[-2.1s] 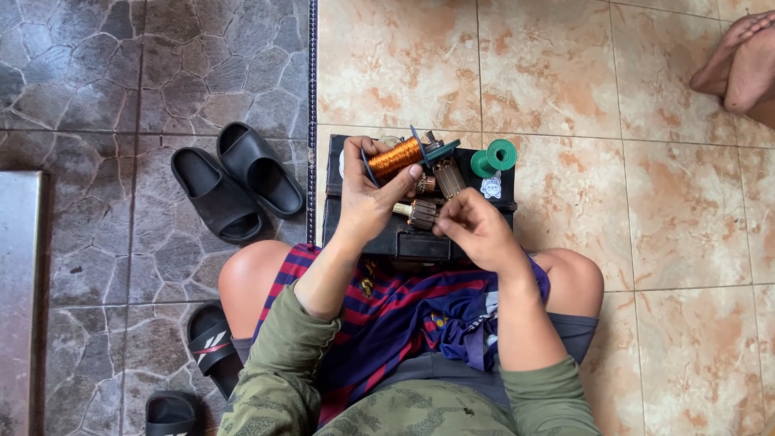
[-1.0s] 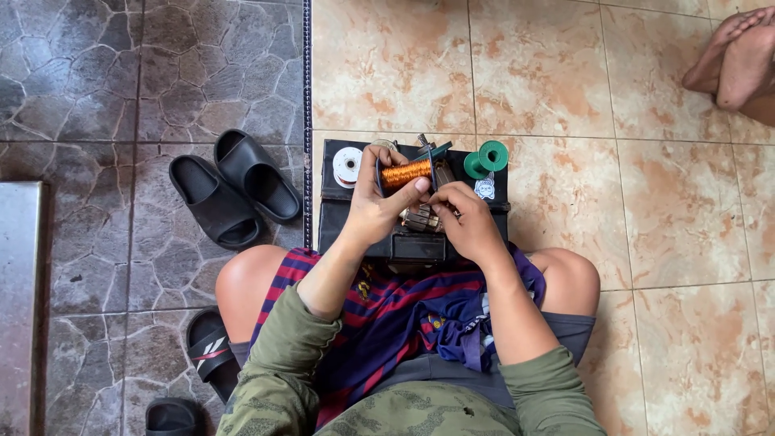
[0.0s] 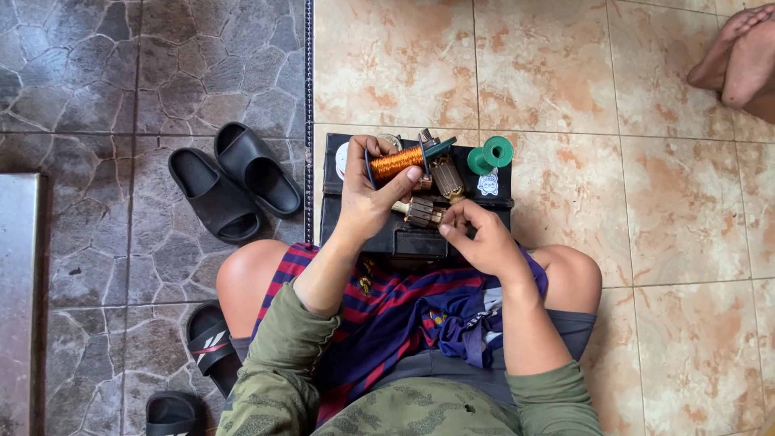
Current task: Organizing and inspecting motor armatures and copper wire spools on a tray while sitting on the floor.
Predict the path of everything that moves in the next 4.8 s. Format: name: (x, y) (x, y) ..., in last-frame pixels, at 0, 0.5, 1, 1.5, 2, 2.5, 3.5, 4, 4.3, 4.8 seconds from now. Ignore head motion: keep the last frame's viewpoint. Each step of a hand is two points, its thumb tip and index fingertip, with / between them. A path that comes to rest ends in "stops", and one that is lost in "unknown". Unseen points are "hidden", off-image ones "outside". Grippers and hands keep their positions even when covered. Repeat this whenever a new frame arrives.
blue spool of copper wire: (397, 161) (397, 164) (393, 161) (396, 163) (395, 162) (394, 163) (419, 179) (426, 188) (421, 176) (432, 182)
left hand: (412, 170)/(379, 153) (415, 171)/(378, 156) (408, 168)/(374, 154) (409, 168)/(377, 154) (403, 167)/(372, 153) (408, 168)/(378, 156) (433, 180)/(404, 174) (435, 184)/(411, 175) (438, 186)/(401, 165) (440, 195)/(405, 171)
right hand: (444, 228)/(444, 222) (438, 208)/(440, 209) (421, 193)/(421, 196) (419, 193)/(418, 201) (418, 195)/(411, 198) (448, 251)/(447, 244) (468, 215)/(464, 237) (456, 201)/(448, 208) (437, 219)/(436, 213) (445, 217)/(445, 219)

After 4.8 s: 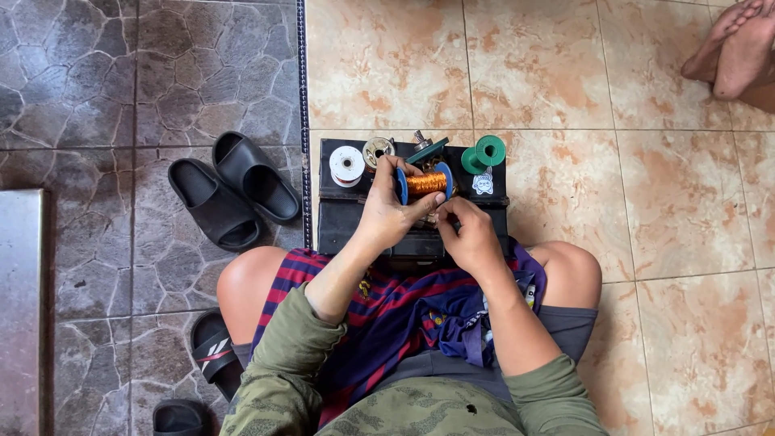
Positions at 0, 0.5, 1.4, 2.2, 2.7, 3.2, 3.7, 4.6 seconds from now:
blue spool of copper wire: (425, 183) (412, 177) (403, 174) (406, 173) (403, 172) (427, 222) (469, 308) (394, 229)
left hand: (433, 195)/(399, 173) (425, 186)/(391, 168) (420, 185)/(385, 167) (422, 184)/(387, 166) (421, 182)/(386, 165) (447, 234)/(401, 214) (450, 293)/(455, 290) (401, 224)/(380, 221)
right hand: (440, 217)/(441, 219) (421, 190)/(419, 191) (433, 211)/(429, 201) (426, 197)/(431, 205) (425, 211)/(424, 212) (458, 281)/(491, 206) (474, 300)/(469, 300) (430, 245)/(428, 245)

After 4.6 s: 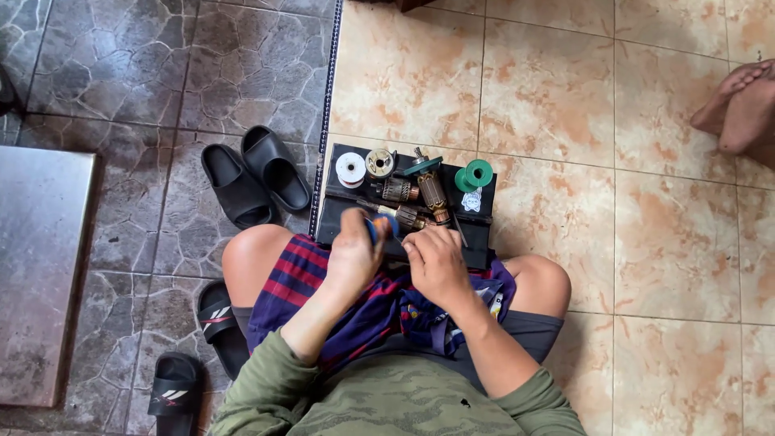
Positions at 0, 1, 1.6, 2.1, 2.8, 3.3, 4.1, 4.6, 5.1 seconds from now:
blue spool of copper wire: (379, 228) (375, 211) (367, 212) (390, 221) (393, 220) (395, 202) (386, 195) (394, 198) (387, 198)
left hand: (385, 225)/(369, 220) (388, 218)/(360, 205) (382, 220)/(354, 206) (405, 231)/(377, 214) (384, 212)/(374, 213) (393, 197)/(377, 197) (399, 196)/(377, 191) (406, 200)/(385, 194) (398, 198)/(377, 194)
right hand: (407, 246)/(406, 246) (420, 212)/(418, 209) (406, 206)/(405, 205) (442, 264)/(440, 219) (420, 250)/(419, 257) (413, 233)/(412, 234) (416, 214)/(413, 206) (422, 211)/(414, 208) (417, 204)/(410, 201)

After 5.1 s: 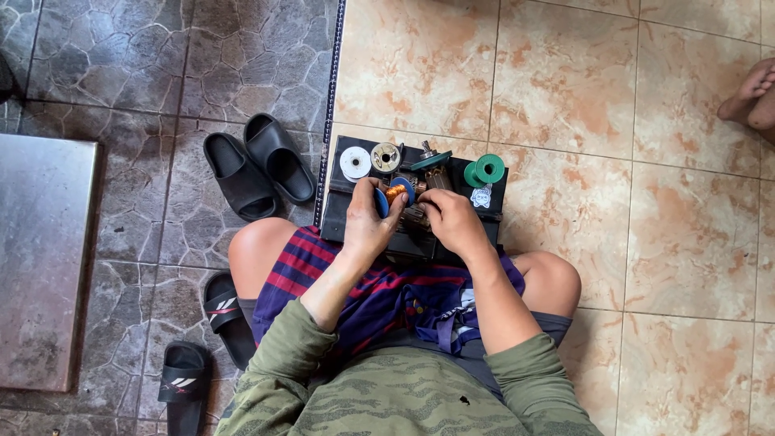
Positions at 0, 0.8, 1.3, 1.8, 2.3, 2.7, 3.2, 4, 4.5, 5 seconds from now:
blue spool of copper wire: (392, 196) (379, 194) (393, 195) (391, 205) (389, 211) (385, 211) (397, 200) (414, 219) (414, 226) (420, 233)
left hand: (404, 197)/(382, 192) (392, 194)/(367, 192) (400, 190)/(382, 189) (396, 201)/(382, 198) (393, 207)/(377, 202) (388, 206)/(374, 202) (404, 197)/(381, 196) (402, 204)/(398, 210) (417, 215)/(397, 217) (428, 236)/(407, 223)
right hand: (424, 202)/(417, 199) (406, 204)/(399, 204) (426, 235)/(420, 233) (424, 203)/(415, 201) (423, 197)/(414, 195) (418, 209)/(412, 206) (455, 279)/(437, 257) (431, 256)/(424, 259) (427, 243)/(428, 239) (431, 242)/(432, 238)

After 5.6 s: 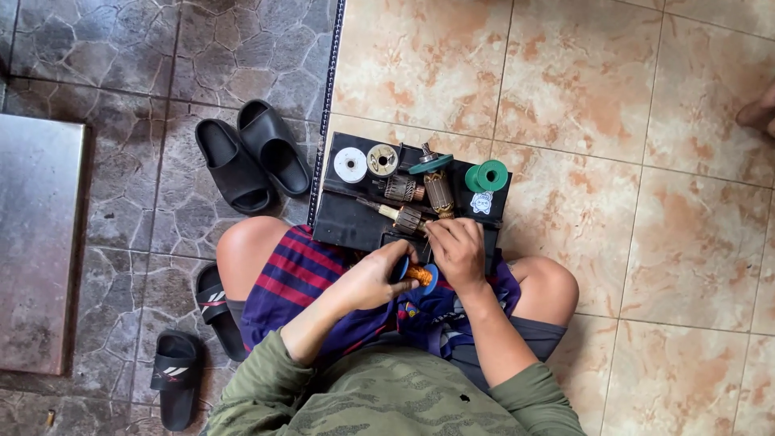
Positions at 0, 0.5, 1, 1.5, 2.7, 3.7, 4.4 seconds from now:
blue spool of copper wire: (415, 275) (419, 271) (421, 266) (418, 259) (394, 265) (403, 293) (400, 298)
left hand: (420, 286)/(416, 262) (422, 277)/(420, 249) (431, 267)/(429, 248) (425, 245)/(424, 245) (396, 253)/(398, 255) (411, 280)/(408, 281) (410, 283)/(407, 284)
right hand: (427, 229)/(426, 225) (435, 231)/(434, 228) (438, 224)/(439, 223) (433, 218)/(432, 215) (435, 229)/(433, 231) (406, 233)/(415, 207) (404, 233)/(416, 210)

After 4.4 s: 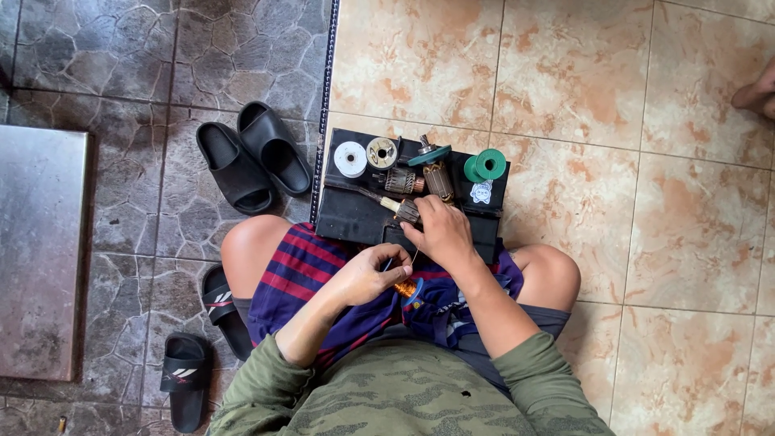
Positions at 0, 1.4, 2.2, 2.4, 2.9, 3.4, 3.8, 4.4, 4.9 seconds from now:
blue spool of copper wire: (403, 286) (404, 302) (404, 300) (402, 300) (399, 245) (404, 203) (407, 244) (381, 218) (368, 226)
left hand: (412, 271)/(409, 272) (415, 288)/(412, 289) (414, 283)/(411, 285) (411, 283)/(408, 284) (405, 249)/(382, 246) (409, 204)/(392, 201) (408, 227)/(398, 229) (391, 218)/(367, 221) (379, 232)/(351, 231)
right hand: (404, 224)/(415, 201) (441, 218)/(442, 216) (398, 231)/(404, 208) (427, 254)/(423, 213) (418, 282)/(417, 273) (433, 210)/(432, 208) (422, 215)/(415, 212) (411, 236)/(402, 230) (396, 243)/(388, 236)

